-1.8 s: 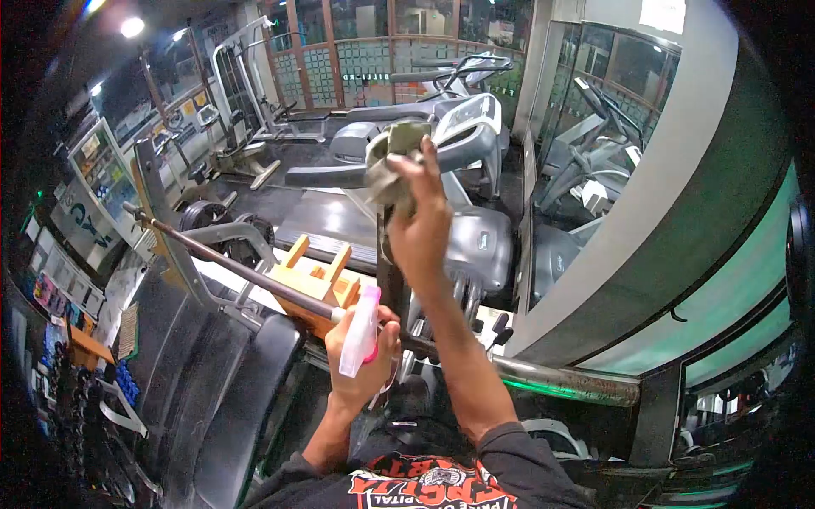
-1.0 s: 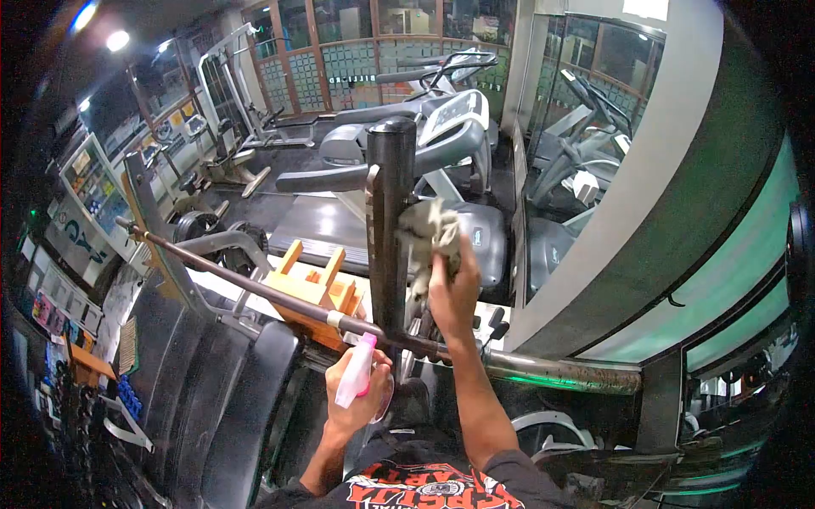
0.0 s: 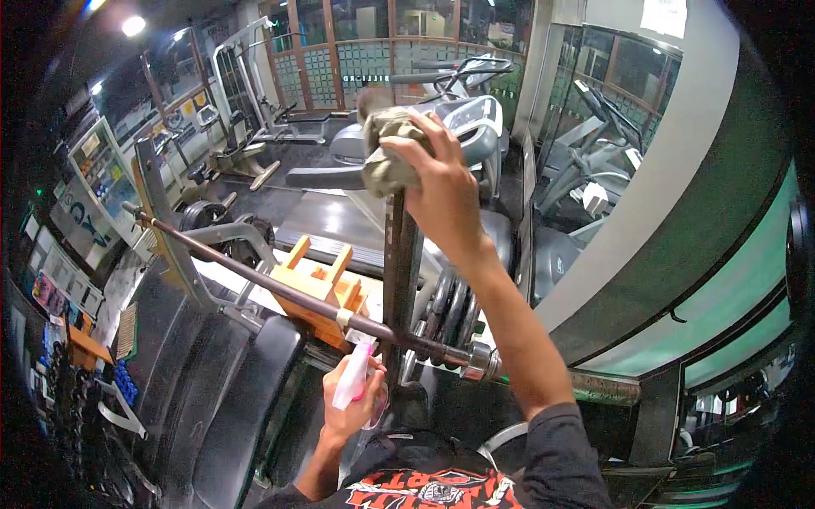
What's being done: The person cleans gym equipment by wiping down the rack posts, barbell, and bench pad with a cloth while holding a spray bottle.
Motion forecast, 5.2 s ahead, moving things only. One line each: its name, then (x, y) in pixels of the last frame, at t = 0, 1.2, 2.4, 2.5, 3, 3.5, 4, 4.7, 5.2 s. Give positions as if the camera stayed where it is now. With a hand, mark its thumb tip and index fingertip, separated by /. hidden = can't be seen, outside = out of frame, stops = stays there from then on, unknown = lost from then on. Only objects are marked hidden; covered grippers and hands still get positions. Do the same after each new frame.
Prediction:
olive green cloth: (390, 150) (437, 242) (418, 200) (414, 214) (394, 163) (398, 320) (445, 173) (434, 219) (474, 139)
right hand: (419, 169)/(396, 140) (441, 248)/(426, 222) (422, 238)/(409, 206) (421, 265)/(401, 237) (411, 209)/(394, 171) (402, 321)/(401, 300) (443, 217)/(447, 176) (433, 226)/(433, 209) (478, 140)/(479, 118)

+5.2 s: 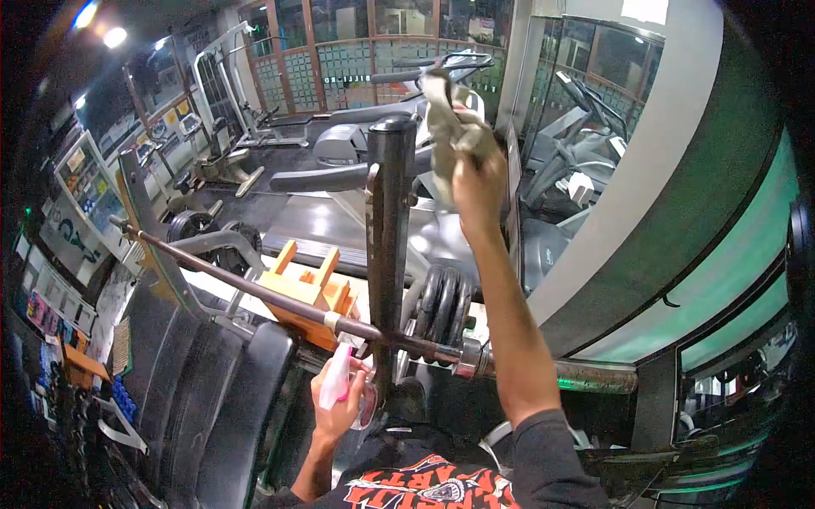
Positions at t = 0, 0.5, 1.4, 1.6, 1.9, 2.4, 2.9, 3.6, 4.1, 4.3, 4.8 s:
olive green cloth: (452, 134) (420, 190) (426, 254) (429, 201) (411, 299) (425, 117) (407, 204) (430, 130) (370, 152) (365, 174) (373, 251)
pink and white spray bottle: (336, 378) (346, 370) (355, 372) (346, 377) (342, 376) (338, 379) (317, 384) (311, 384) (315, 384) (316, 388) (288, 387)
left hand: (361, 372)/(358, 365) (370, 364)/(367, 355) (381, 367)/(375, 358) (370, 370)/(365, 360) (366, 371)/(363, 365) (361, 372)/(357, 365) (337, 375)/(333, 369) (332, 377)/(328, 371) (336, 377)/(332, 372) (337, 382)/(333, 376) (311, 386)/(306, 379)
right hand: (456, 134)/(457, 112) (435, 211)/(416, 189) (435, 250)/(428, 246) (432, 224)/(418, 210) (406, 313)/(405, 311) (434, 136)/(423, 121) (393, 183)/(378, 194) (437, 128)/(421, 114) (388, 182)/(369, 179) (392, 195)/(361, 188) (385, 291)/(357, 278)

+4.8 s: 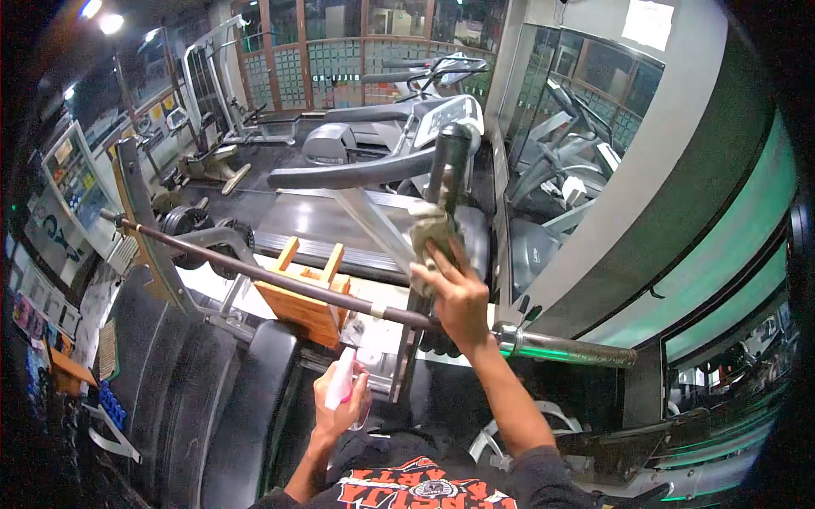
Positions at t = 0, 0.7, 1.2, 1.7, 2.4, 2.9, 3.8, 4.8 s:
olive green cloth: (432, 242) (433, 372) (407, 361) (417, 358) (391, 392) (398, 387) (409, 399) (392, 411)
pink and white spray bottle: (341, 379) (312, 415) (313, 424) (320, 417) (291, 423) (299, 434) (338, 461) outside
left hand: (365, 376)/(360, 370) (331, 415)/(330, 406) (333, 424)/(331, 418) (342, 416)/(340, 411) (309, 420)/(308, 415) (319, 430)/(316, 425) (359, 467)/(356, 459) outside/(343, 506)
right hand: (440, 279)/(418, 267) (443, 371)/(441, 361) (413, 371)/(405, 355) (431, 373)/(423, 354) (404, 414)/(394, 402) (407, 400)/(395, 383) (426, 394)/(419, 383) (405, 420)/(395, 409)

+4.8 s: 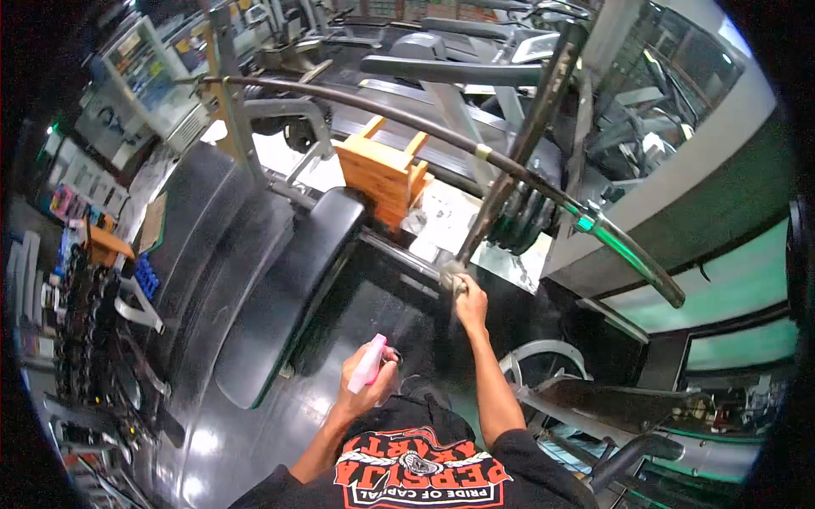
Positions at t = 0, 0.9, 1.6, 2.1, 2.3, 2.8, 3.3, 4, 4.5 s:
olive green cloth: (455, 277) (279, 365) (267, 334) (287, 243) (292, 229) (287, 230) (289, 266) (315, 272) (342, 273)
pink and white spray bottle: (368, 364) (244, 418) (204, 381) (188, 293) (183, 279) (170, 245) (220, 222) (268, 214) (281, 220)
left hand: (393, 366)/(391, 353) (264, 421)/(240, 399) (217, 378)/(211, 367) (200, 287)/(199, 282) (196, 274)/(195, 268) (182, 242)/(183, 239) (225, 226)/(228, 224) (274, 216)/(273, 217) (285, 222)/(284, 222)
right hand: (466, 290)/(458, 277) (291, 370)/(277, 374) (277, 334)/(271, 327) (298, 234)/(292, 231) (305, 221)/(299, 219) (300, 222)/(300, 221) (295, 269)/(301, 266) (325, 274)/(325, 268) (352, 277)/(354, 269)

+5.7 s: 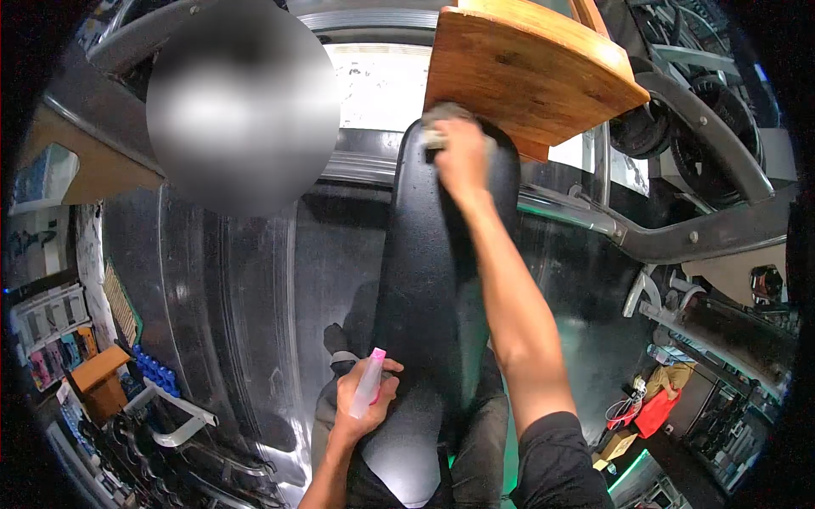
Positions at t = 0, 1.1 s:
olive green cloth: (446, 127) (509, 176)
pink and white spray bottle: (368, 383) (370, 414)
left hand: (394, 380)/(391, 367) (397, 411)/(394, 394)
right hand: (449, 145)/(437, 129) (514, 211)/(503, 184)

